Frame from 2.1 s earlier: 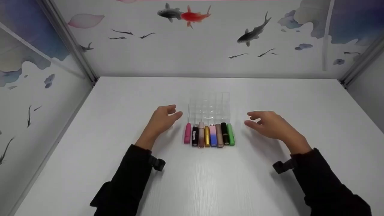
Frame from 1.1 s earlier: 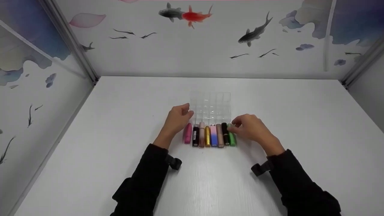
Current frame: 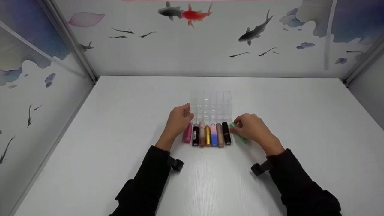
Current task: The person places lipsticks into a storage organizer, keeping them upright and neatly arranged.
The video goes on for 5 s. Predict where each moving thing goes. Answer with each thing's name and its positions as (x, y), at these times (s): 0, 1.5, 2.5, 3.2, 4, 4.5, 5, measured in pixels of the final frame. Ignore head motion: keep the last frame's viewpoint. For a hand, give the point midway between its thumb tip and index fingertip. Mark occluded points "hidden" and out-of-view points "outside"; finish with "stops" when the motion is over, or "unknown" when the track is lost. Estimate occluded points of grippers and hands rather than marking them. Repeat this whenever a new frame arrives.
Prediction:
green lip balm tube: (239, 133) (240, 109) (230, 94) (228, 99) stops
right hand: (235, 128) (239, 103) (232, 92) (231, 96) (231, 97) (235, 104) (232, 110)

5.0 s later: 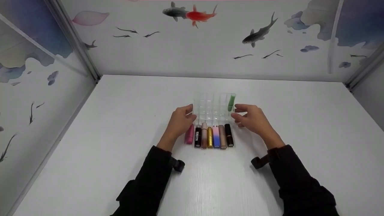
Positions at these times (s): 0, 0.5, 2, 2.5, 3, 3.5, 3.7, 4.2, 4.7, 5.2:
hot pink lipstick: (190, 134) (190, 134) (190, 134) (190, 135) (188, 135) (196, 121) (198, 116) (203, 107) (209, 106) (209, 107)
left hand: (197, 111) (197, 111) (195, 127) (194, 129) (192, 129) (200, 113) (200, 108) (201, 102) (205, 101) (206, 102)
right hand: (235, 112) (235, 112) (235, 114) (235, 114) (234, 114) (235, 115) (234, 114) (235, 102) (216, 115) (215, 117)

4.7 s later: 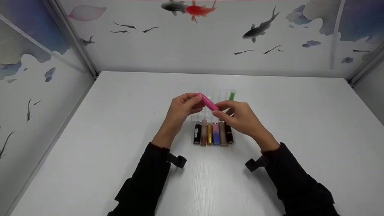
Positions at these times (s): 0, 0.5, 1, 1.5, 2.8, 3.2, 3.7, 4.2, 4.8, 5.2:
hot pink lipstick: (208, 103) (209, 104) (208, 105) (207, 108) (205, 110) (206, 110) (205, 110) (204, 110) (198, 99) (196, 89)
left hand: (205, 98) (205, 99) (206, 99) (208, 100) (209, 102) (209, 103) (208, 102) (208, 103) (200, 92) (199, 85)
right hand: (216, 112) (215, 114) (213, 117) (211, 120) (223, 105) (237, 96) (233, 109) stops

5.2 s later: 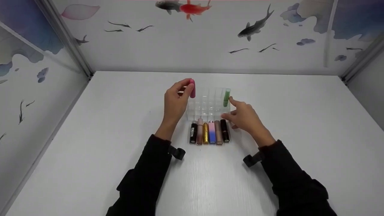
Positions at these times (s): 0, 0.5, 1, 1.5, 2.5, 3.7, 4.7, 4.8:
hot pink lipstick: (192, 88) (191, 90) (193, 93) (192, 96) stops
left hand: (195, 84) (194, 86) (196, 88) (195, 92) (193, 91) (195, 107) (196, 110) (196, 110)

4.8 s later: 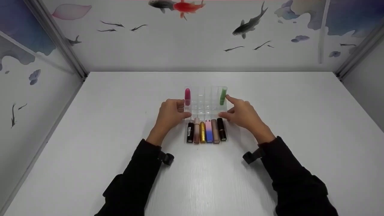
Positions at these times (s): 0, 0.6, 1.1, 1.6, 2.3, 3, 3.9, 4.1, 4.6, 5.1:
black lipstick with gold band: (221, 129) (221, 129) (221, 129) (221, 129) (222, 131) (224, 133) (224, 127) (222, 124) (216, 116) (214, 110)
right hand: (226, 106) (227, 116) (226, 123) (224, 125) (225, 125) (227, 127) (229, 126) (228, 124) (225, 119) (222, 113)

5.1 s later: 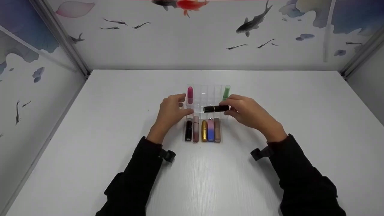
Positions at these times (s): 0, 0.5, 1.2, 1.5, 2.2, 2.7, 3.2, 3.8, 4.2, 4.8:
left hand: (193, 104) (206, 109) (208, 109) (207, 108) (206, 110) (207, 112) (213, 118) (215, 123) (215, 126) (215, 127)
right hand: (225, 112) (225, 110) (222, 109) (223, 108) (222, 106) (222, 104) (222, 100) (220, 100) stops

